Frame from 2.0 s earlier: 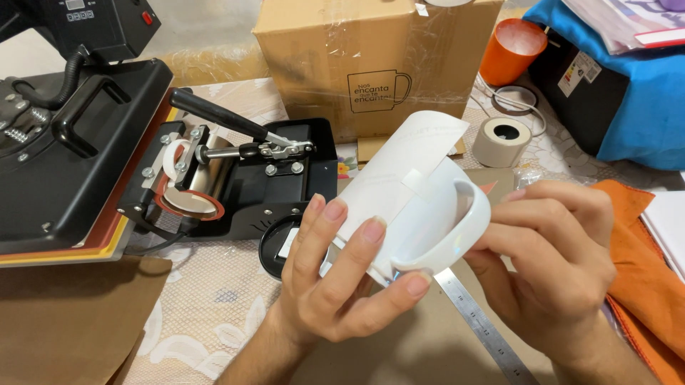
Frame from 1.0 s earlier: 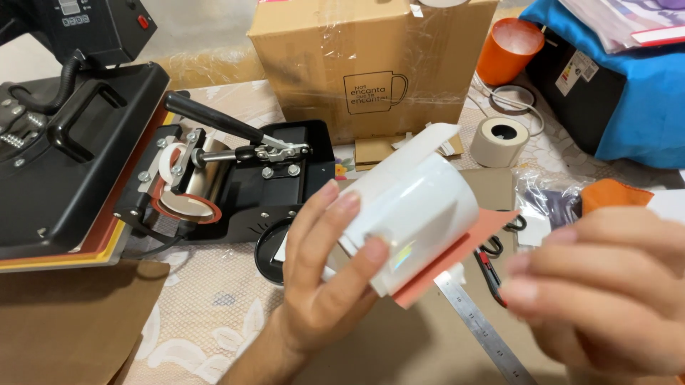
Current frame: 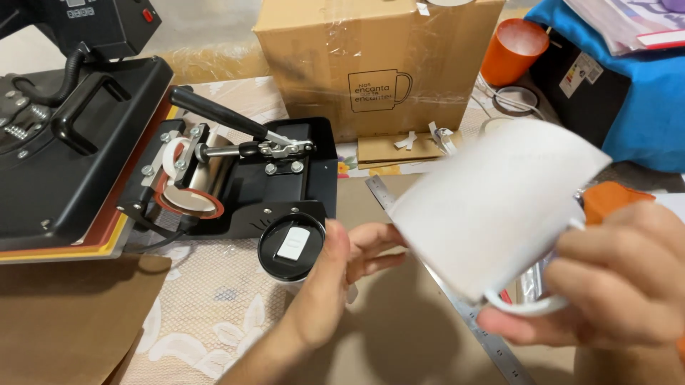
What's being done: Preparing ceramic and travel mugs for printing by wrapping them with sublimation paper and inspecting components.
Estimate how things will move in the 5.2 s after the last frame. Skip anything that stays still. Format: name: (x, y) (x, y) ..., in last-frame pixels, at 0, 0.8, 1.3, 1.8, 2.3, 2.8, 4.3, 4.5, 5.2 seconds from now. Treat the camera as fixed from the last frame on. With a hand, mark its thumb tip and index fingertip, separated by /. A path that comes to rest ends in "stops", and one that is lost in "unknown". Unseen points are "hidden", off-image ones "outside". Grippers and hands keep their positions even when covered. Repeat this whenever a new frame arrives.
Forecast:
white ceramic mug: (508, 219) (441, 235) (444, 184) (426, 198) (425, 205) stops
sublimation paper sheet: (495, 203) (404, 218) (402, 232) (266, 247) (233, 310) (259, 282) (286, 253) (286, 250) (327, 336)
white travel mug with black lid: (293, 255) (293, 255) (293, 255) (293, 255) (293, 255) (293, 255) (320, 264) (322, 261) (350, 321)
left hand: (340, 231)/(413, 230) (391, 270)/(407, 244) (371, 288)/(379, 248) (248, 321)/(221, 259) (245, 365)/(239, 335) (259, 316)/(251, 281) (298, 275)/(286, 259) (301, 275)/(288, 257) (336, 365)/(299, 266)
right hand: (489, 312)/(558, 268) (415, 289)/(479, 278) (452, 245)/(486, 252) (444, 235)/(436, 246) (345, 290)/(340, 276) (308, 287)/(298, 205) (346, 248)/(335, 225) (346, 248)/(339, 222) (365, 341)/(369, 254)

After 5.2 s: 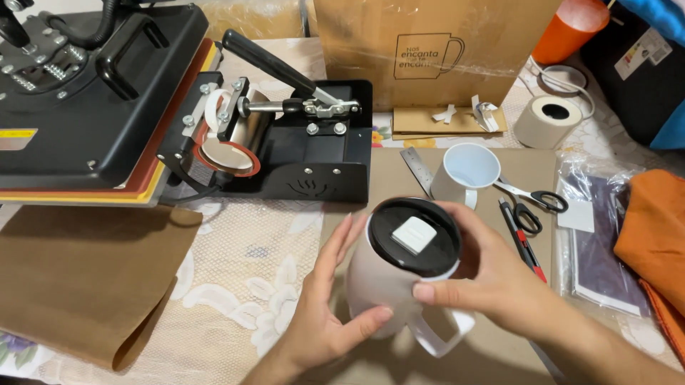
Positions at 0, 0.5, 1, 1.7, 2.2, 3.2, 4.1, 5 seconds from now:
sublimation paper sheet: (375, 287) (355, 283) (352, 279) (352, 291) (365, 268) (372, 266) (372, 266) (375, 257)
white travel mug with black lid: (401, 273) (376, 282) (372, 284) (376, 305) (385, 294) (386, 295) (379, 294) (376, 284)
left hand: (386, 312)/(348, 218) (362, 302)/(362, 226) (360, 289)/(376, 237) (353, 289)/(382, 263) (381, 321)/(361, 258) (377, 338)/(359, 287) (372, 365)/(351, 281) (358, 331)/(347, 244)
right hand: (416, 292)/(415, 214) (382, 250)/(376, 225) (393, 231)/(392, 203) (428, 278)/(424, 274) (430, 285)/(429, 280) (428, 286)/(435, 284) (420, 304)/(432, 275) (411, 311)/(404, 252)

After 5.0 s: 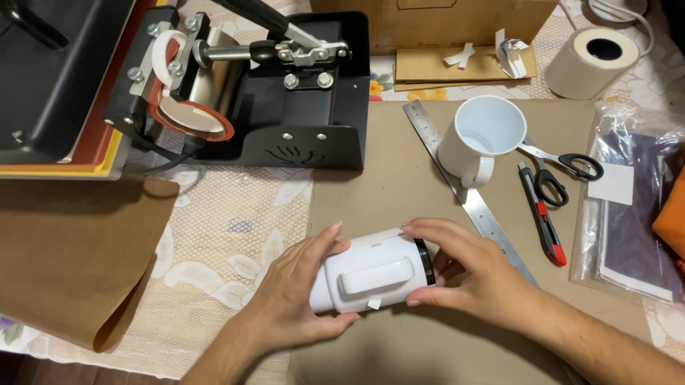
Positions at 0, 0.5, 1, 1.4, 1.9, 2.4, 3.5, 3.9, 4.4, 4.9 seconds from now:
sublimation paper sheet: (369, 241) (366, 241) (367, 241) (375, 286) (378, 274) (402, 250) (378, 232) (378, 229) (379, 222) (379, 224)
white travel mug with black lid: (369, 273) (369, 272) (367, 272) (372, 266) (364, 254) (395, 250) (384, 255) (381, 253) stops
left hand: (350, 319)/(335, 227) (337, 326)/(341, 237) (325, 314)/(342, 243) (355, 311)/(344, 228) (349, 305)/(330, 206) (377, 296)/(339, 207) (356, 277)/(360, 241) (357, 279)/(360, 235) (360, 280)/(359, 226) (361, 283)/(360, 229)
right hand: (409, 302)/(404, 235) (406, 301)/(398, 235) (402, 299)/(395, 233) (403, 292)/(399, 222) (412, 304)/(405, 204) (424, 280)/(406, 231) (407, 290)/(407, 225) (396, 285)/(401, 230) (380, 278)/(401, 225) (395, 278)/(405, 220)

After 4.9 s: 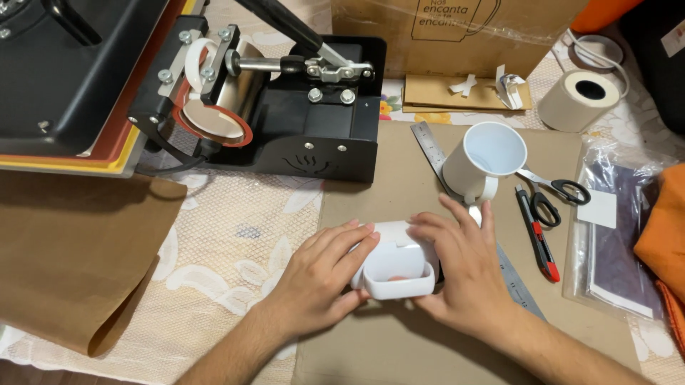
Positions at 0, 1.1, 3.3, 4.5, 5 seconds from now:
sublimation paper sheet: (392, 233) (394, 226) (368, 356) (383, 248) (397, 218)
white travel mug with black lid: (393, 258) (391, 251) (368, 316) (401, 255) (413, 240)
left hand: (372, 291)/(375, 238) (379, 295)/(370, 230) (326, 353)/(370, 311) (396, 235)/(409, 201) (442, 283)/(427, 263)
right hand: (405, 286)/(417, 231) (407, 279)/(423, 237) (468, 265)/(443, 284) (481, 240)/(474, 272) (481, 237)/(474, 262)

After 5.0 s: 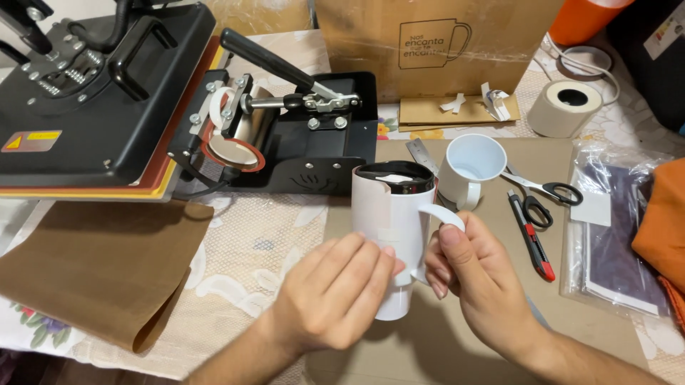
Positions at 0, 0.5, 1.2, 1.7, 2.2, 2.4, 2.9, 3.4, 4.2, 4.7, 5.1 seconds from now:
sublimation paper sheet: (370, 216) (378, 206) (381, 206) (382, 200) (381, 196) (380, 196) (378, 198) (381, 198) (386, 212) (389, 225) (385, 233)
white travel mug with black lid: (393, 237) (404, 228) (409, 223) (406, 234) (403, 237) (402, 237) (400, 237) (405, 234) (390, 229) stops
left hand: (398, 262)/(387, 247) (407, 246)/(394, 238) (402, 255)/(396, 239) (389, 236)/(381, 238) (387, 233)/(383, 233) (387, 234)/(383, 233) (384, 238)/(381, 236) (390, 241)/(385, 246) (348, 197)/(316, 172) (377, 228)/(381, 189) (386, 242)/(382, 192)
right hand: (448, 231)/(447, 254) (441, 245)/(442, 264) (441, 248)/(439, 267) (443, 236)/(442, 256) (448, 226)/(446, 249) (449, 226)/(446, 248) (448, 224)/(447, 248) (450, 229)/(446, 252) (477, 192)/(472, 226) (473, 188)/(476, 223) (446, 233)/(464, 234)

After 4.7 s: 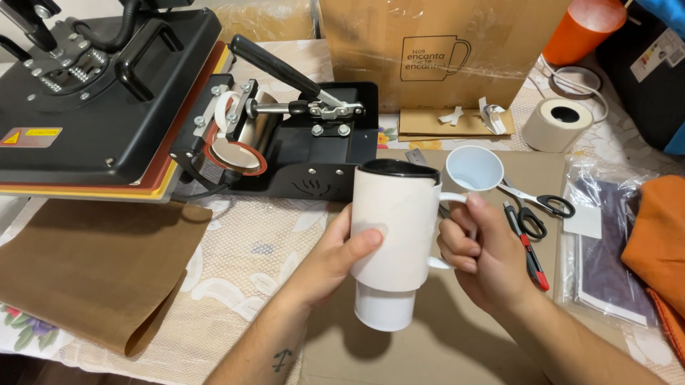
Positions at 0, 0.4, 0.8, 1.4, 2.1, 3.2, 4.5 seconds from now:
sublimation paper sheet: (392, 230) (388, 237) (381, 243) (401, 217) (383, 209) (387, 202) (396, 220)
white travel mug with black lid: (393, 242) (391, 237) (387, 237) (393, 224) (391, 208) (395, 203) (401, 213)
left hand: (381, 232)/(384, 195) (391, 245)/(385, 198) (386, 251)/(384, 195) (387, 253)/(370, 182) (362, 244)/(368, 237) (368, 254)/(338, 215) (401, 271)/(349, 209)
right hand: (474, 196)/(475, 230) (448, 238)/(465, 240) (424, 251)/(450, 239) (413, 269)/(439, 292) (405, 255)/(426, 257) (423, 247)/(424, 241) (418, 238)/(413, 192)

